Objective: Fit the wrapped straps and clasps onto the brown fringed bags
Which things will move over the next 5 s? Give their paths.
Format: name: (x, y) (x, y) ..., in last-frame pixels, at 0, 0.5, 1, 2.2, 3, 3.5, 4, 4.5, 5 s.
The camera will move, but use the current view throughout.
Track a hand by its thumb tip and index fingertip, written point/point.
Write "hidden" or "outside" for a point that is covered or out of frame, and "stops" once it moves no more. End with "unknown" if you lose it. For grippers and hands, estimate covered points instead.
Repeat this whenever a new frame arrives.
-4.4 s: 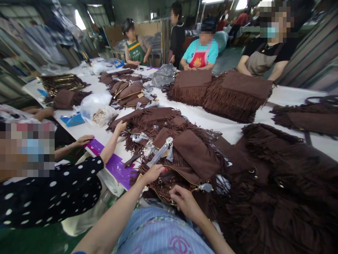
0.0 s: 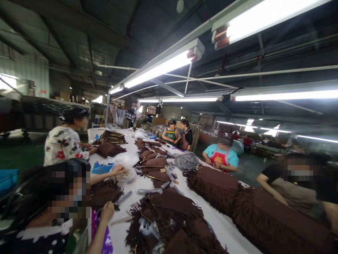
left hand: (126, 205)/(125, 215) (142, 240)/(146, 236) outside outside outside outside outside outside outside

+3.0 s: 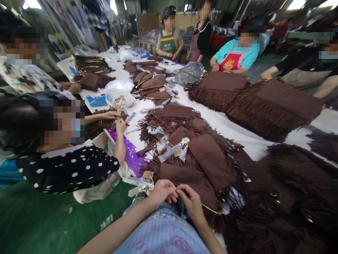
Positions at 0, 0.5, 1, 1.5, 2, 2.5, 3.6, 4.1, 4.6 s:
coiled plastic-wrapped strap with clasp: (181, 205) (179, 204) (183, 205) (190, 214) (192, 207) (189, 193) hidden hidden hidden
left hand: (177, 188)/(175, 190) (173, 192)/(175, 188) (174, 189)/(176, 185) (173, 192)/(179, 189) (183, 181)/(187, 184) (177, 184)/(178, 186) (150, 196)/(158, 188) (172, 202)/(180, 205) (190, 212)/(199, 211)
right hand: (177, 189)/(176, 191) (178, 189)/(177, 195) (184, 194)/(182, 198) (206, 225)/(201, 218) (198, 198)/(198, 203) (195, 185)/(192, 182) unknown

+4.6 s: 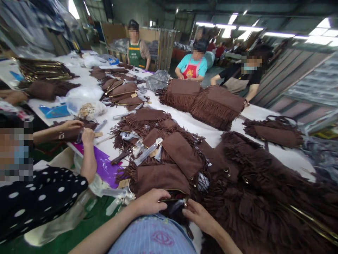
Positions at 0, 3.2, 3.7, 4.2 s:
brown fringed bag with gold zipper: (181, 154) (189, 163) (174, 172) (167, 179)
left hand: (164, 207)/(173, 203) (178, 151)/(172, 158) (159, 159)/(156, 167) (142, 174)/(143, 172)
right hand: (183, 208)/(186, 211) (172, 173)/(172, 169) unknown

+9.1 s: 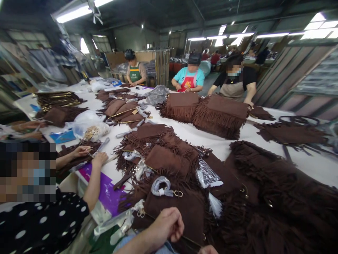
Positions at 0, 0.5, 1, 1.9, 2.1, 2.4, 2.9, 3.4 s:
coiled plastic-wrapped strap with clasp: (162, 187) (162, 187) (162, 187) (161, 185) (161, 187) (167, 196) (166, 203) (169, 206)
thin dark tie string: (191, 241) (197, 244) (191, 242) (189, 217) (183, 212) (183, 200) (181, 206) hidden
left hand: (182, 211)/(184, 226) (177, 233)/(183, 222) (180, 211)/(183, 225) (171, 194)/(174, 194) (172, 194)/(174, 195) (176, 199)/(177, 203) (178, 207)/(182, 208) (194, 206)/(195, 213)

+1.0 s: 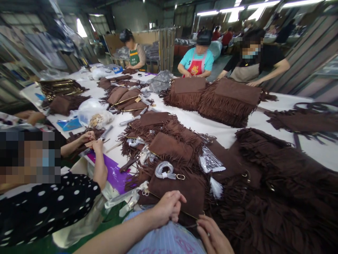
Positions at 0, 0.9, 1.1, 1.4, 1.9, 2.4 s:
coiled plastic-wrapped strap with clasp: (165, 170) (163, 168) (164, 170) (169, 178) (169, 184) (171, 186)
thin dark tie string: (191, 216) (190, 196) (184, 192) (184, 182) (182, 187) hidden
left hand: (182, 190)/(184, 202) (173, 177)/(176, 177) (174, 177)/(176, 178) (178, 181)/(179, 184) (179, 188)/(184, 189) (195, 187)/(196, 193)
right hand: (198, 229)/(195, 227) (191, 196)/(190, 203) (186, 192)/(185, 195) (187, 185)/(188, 189) (185, 186)/(182, 186) (192, 191)/(187, 191)

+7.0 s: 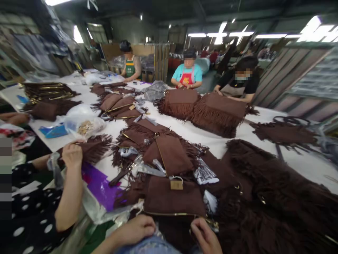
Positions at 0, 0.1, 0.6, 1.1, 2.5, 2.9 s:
left hand: (155, 233)/(157, 236) (156, 237)/(160, 236) (156, 206)/(166, 199) (150, 211)/(161, 204) (156, 188)/(158, 188) (156, 195)/(163, 189)

